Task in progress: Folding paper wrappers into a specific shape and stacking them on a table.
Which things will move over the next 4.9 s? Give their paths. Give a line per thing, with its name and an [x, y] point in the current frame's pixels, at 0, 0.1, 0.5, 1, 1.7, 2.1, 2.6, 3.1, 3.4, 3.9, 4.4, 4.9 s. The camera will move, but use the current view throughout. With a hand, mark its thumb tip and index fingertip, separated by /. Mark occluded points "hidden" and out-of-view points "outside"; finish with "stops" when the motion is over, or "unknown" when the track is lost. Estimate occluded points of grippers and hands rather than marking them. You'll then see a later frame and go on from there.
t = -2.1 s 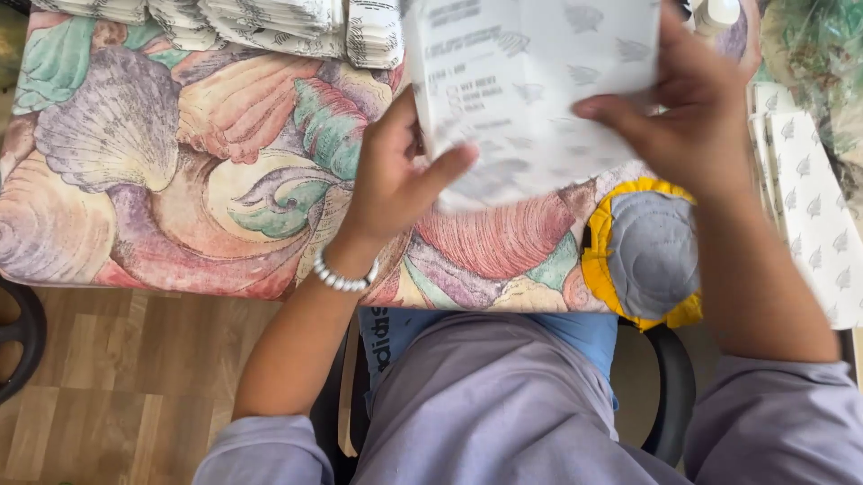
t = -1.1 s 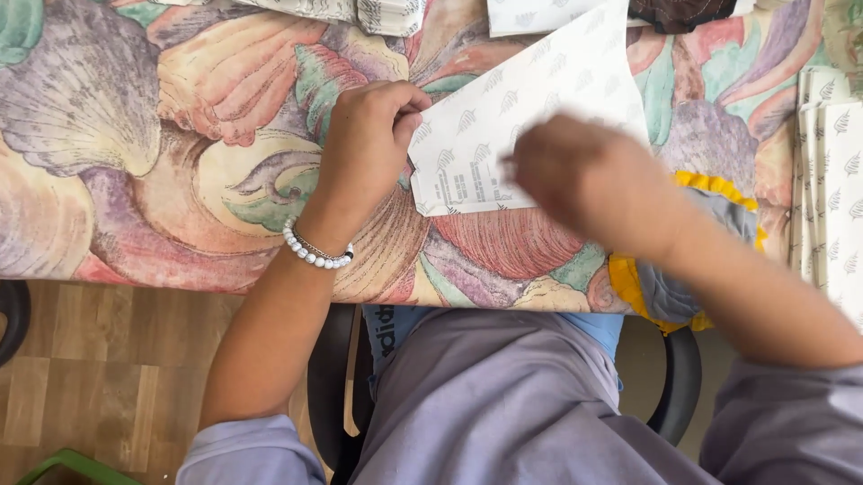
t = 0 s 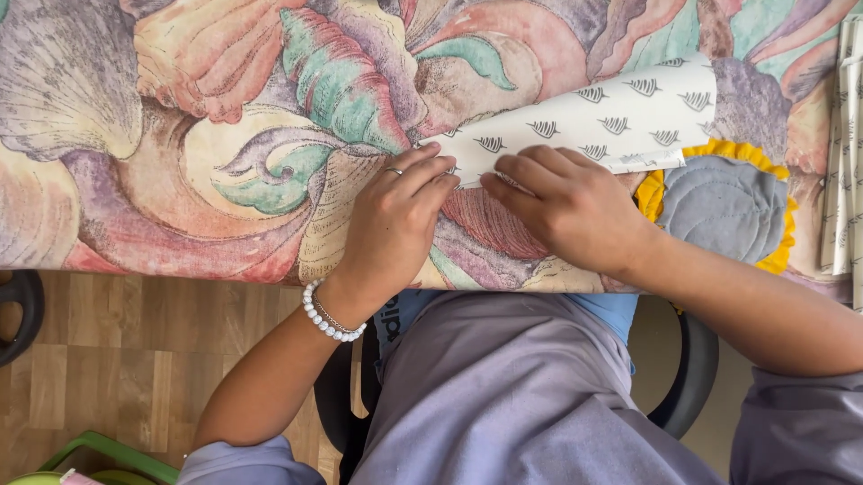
white leaf-print paper wrapper: [580, 124] [579, 124] [584, 126] [581, 125] [576, 130] [567, 133] [576, 133] [576, 129] [572, 132] [571, 139] [582, 128] [596, 119]
left hand: [445, 186]/[456, 181] [441, 185]/[454, 181] [440, 185]/[452, 180] [439, 190]/[448, 182] [437, 193]/[460, 184] [450, 201]/[465, 188] [456, 202]/[485, 179] [466, 180]/[478, 173] [449, 182]/[469, 182] [439, 182]/[460, 192] [452, 186]/[474, 174] [461, 182]/[478, 170]
right hand: [507, 187]/[492, 182] [503, 182]/[492, 176] [489, 188]/[496, 188] [499, 180]/[500, 183] [543, 190]/[540, 188] [589, 178]/[571, 175] [585, 181]/[573, 175] [583, 179]/[568, 174] [592, 184]/[574, 174] [626, 183]/[617, 171] [554, 182]/[551, 180] [510, 146]/[498, 118]

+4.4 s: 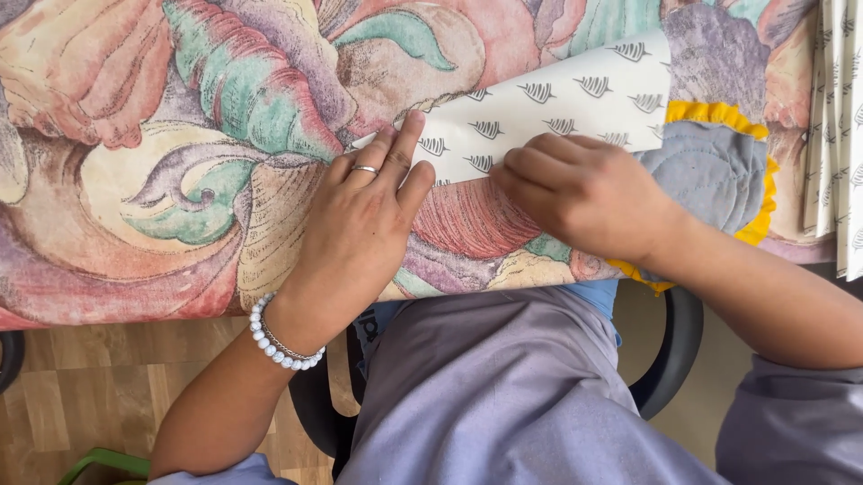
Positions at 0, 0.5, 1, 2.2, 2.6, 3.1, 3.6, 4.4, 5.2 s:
white leaf-print paper wrapper: [533, 112] [541, 98] [517, 113] [531, 119] [521, 111] [509, 103] [481, 124] [506, 117] outside
left hand: [396, 192]/[419, 175] [404, 188]/[422, 171] [380, 196]/[441, 176] [424, 179]/[449, 171] [409, 186]/[468, 149] [399, 182]/[442, 135] [404, 184]/[438, 120] [406, 118]/[410, 51] outside
right hand: [507, 177]/[504, 174] [458, 137]/[439, 107] [656, 23]/[626, 40] [605, 162]/[588, 148] [622, 146]/[611, 142] [591, 144]/[602, 140] [489, 90]/[466, 76] [490, 61]/[489, 52] outside

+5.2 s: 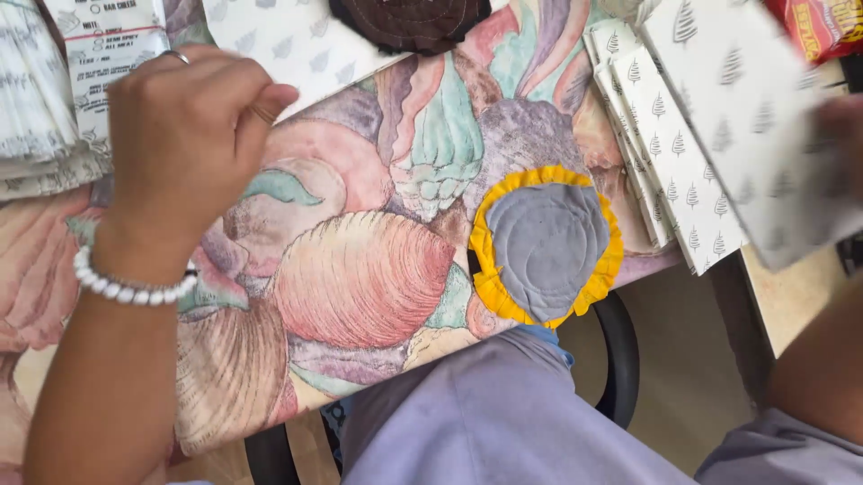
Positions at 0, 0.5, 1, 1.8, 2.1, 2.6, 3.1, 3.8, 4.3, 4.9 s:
white leaf-print paper wrapper: [755, 121] [689, 150] [705, 152] [713, 138] [695, 154] [695, 133] [689, 141] stops
bunch of white printed wrapper sheets: [297, 43] [297, 43] [297, 43] [297, 43] [297, 43] [297, 43] [297, 43] [284, 11] [274, 24] [289, 16]
left hand: [305, 95]/[291, 110] [290, 105]/[289, 91] [288, 102]/[288, 92] [282, 99]/[290, 97] [284, 100]/[289, 99] [283, 98]/[289, 98] [275, 71]/[277, 69] [240, 56]/[238, 65] [281, 73]/[233, 49] [267, 66]/[258, 58]
right hand: [799, 108]/[797, 116] [623, 122]/[682, 56] [648, 113]/[676, 78] [670, 63]/[694, 37] [638, 100]/[720, 80] [648, 68]/[691, 16] [358, 73]/outside [335, 4]/[357, 2] [300, 64]/[309, 42] [304, 61]/outside

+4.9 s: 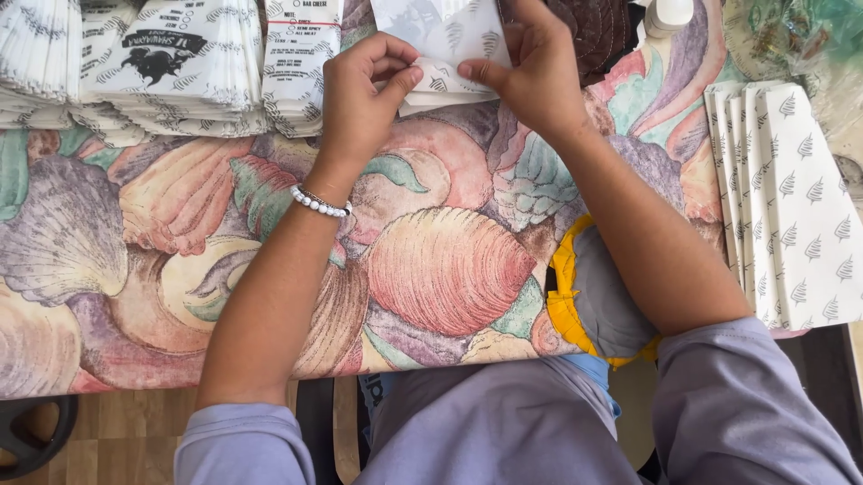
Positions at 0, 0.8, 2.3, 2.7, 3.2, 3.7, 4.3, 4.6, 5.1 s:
bunch of white printed wrapper sheets: [442, 34] [446, 44] [464, 26] [457, 32] [450, 27] [442, 24] [413, 53] [338, 135] [390, 259]
dark brown round pot holder: [591, 30] [591, 30] [591, 30] [591, 30] [591, 30] [591, 30] [558, 11] [519, 18] [516, 153]
left hand: [423, 70]/[419, 62] [453, 93]/[424, 64] [446, 45]/[434, 6] [450, 74]/[431, 55] [431, 50]/[418, 51] outside/[402, 32] [368, 19]/[372, 4] [243, 167]/[229, 124] [325, 278]/[332, 254]
right hand: [452, 71]/[474, 0] [463, 49]/[476, 19] [454, 53]/[475, 29] [456, 52]/[475, 30] [444, 82]/[465, 4] [456, 62]/[473, 16] [507, 16]/outside [514, 1]/outside [413, 254]/[400, 159]

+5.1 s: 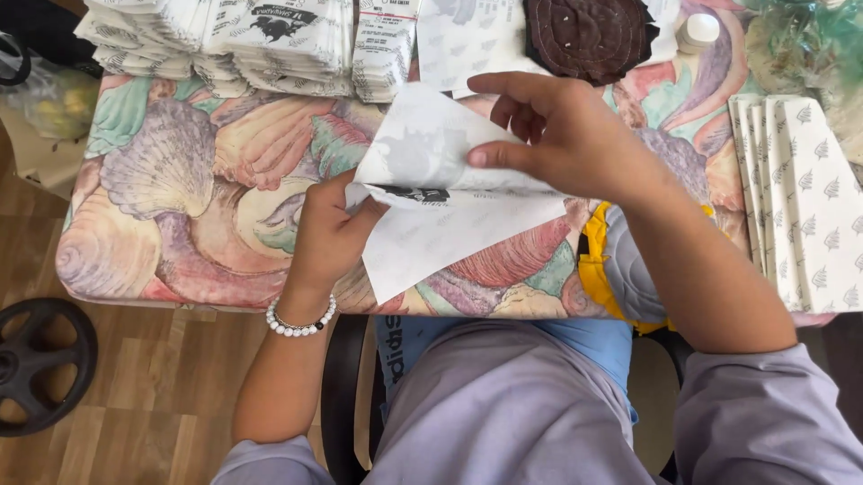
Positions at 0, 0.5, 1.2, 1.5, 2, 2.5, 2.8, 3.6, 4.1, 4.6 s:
bunch of white printed wrapper sheets: [445, 189] [480, 222] [482, 216] [463, 170] [455, 124] [472, 130] [471, 120] [489, 127] [493, 120] [502, 126]
left hand: [391, 192]/[398, 176] [411, 221]/[421, 210] [425, 212]/[424, 201] [397, 182]/[397, 188] [379, 154]/[374, 136] [392, 156]/[393, 156] [402, 154]/[389, 135] [407, 155]/[408, 143] [411, 139]/[420, 131] [394, 120]/[407, 105]
right hand: [475, 162]/[473, 87] [473, 148]/[495, 137] [481, 178]/[487, 88] [529, 185]/[532, 64] [559, 135]/[583, 68] [565, 130]/[576, 92] [562, 129]/[595, 69] [581, 119]/[613, 64] [591, 116]/[616, 71] [584, 117]/[622, 63]

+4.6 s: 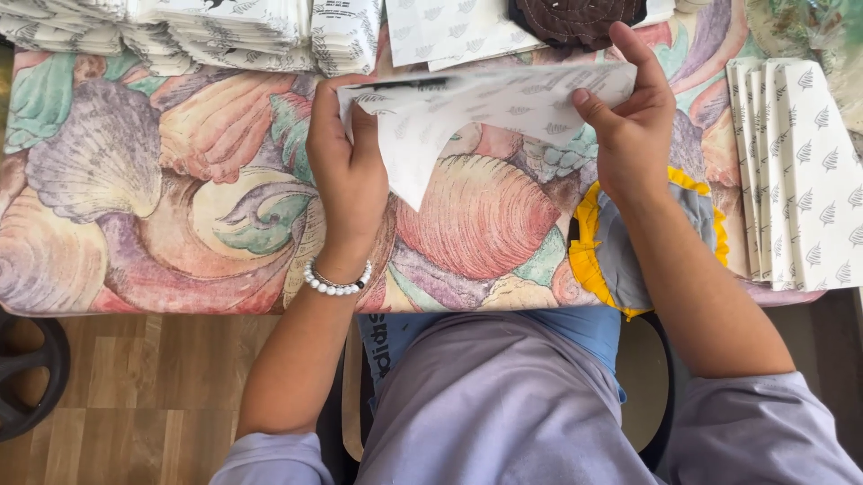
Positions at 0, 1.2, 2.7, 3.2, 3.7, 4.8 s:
bunch of white printed wrapper sheets: [483, 108] [511, 55] [515, 43] [517, 52] [497, 33] [480, 195]
left hand: [358, 106]/[372, 88] [406, 33]/[401, 53] [403, 44]/[406, 42] [418, 48]/[411, 51] [416, 54]/[407, 40] [416, 127]/[411, 122]
right hand: [573, 94]/[615, 31] [614, 70]/[675, 10] [610, 77]/[682, 2] [607, 81]/[661, 15] outside [475, 117]/[468, 112]

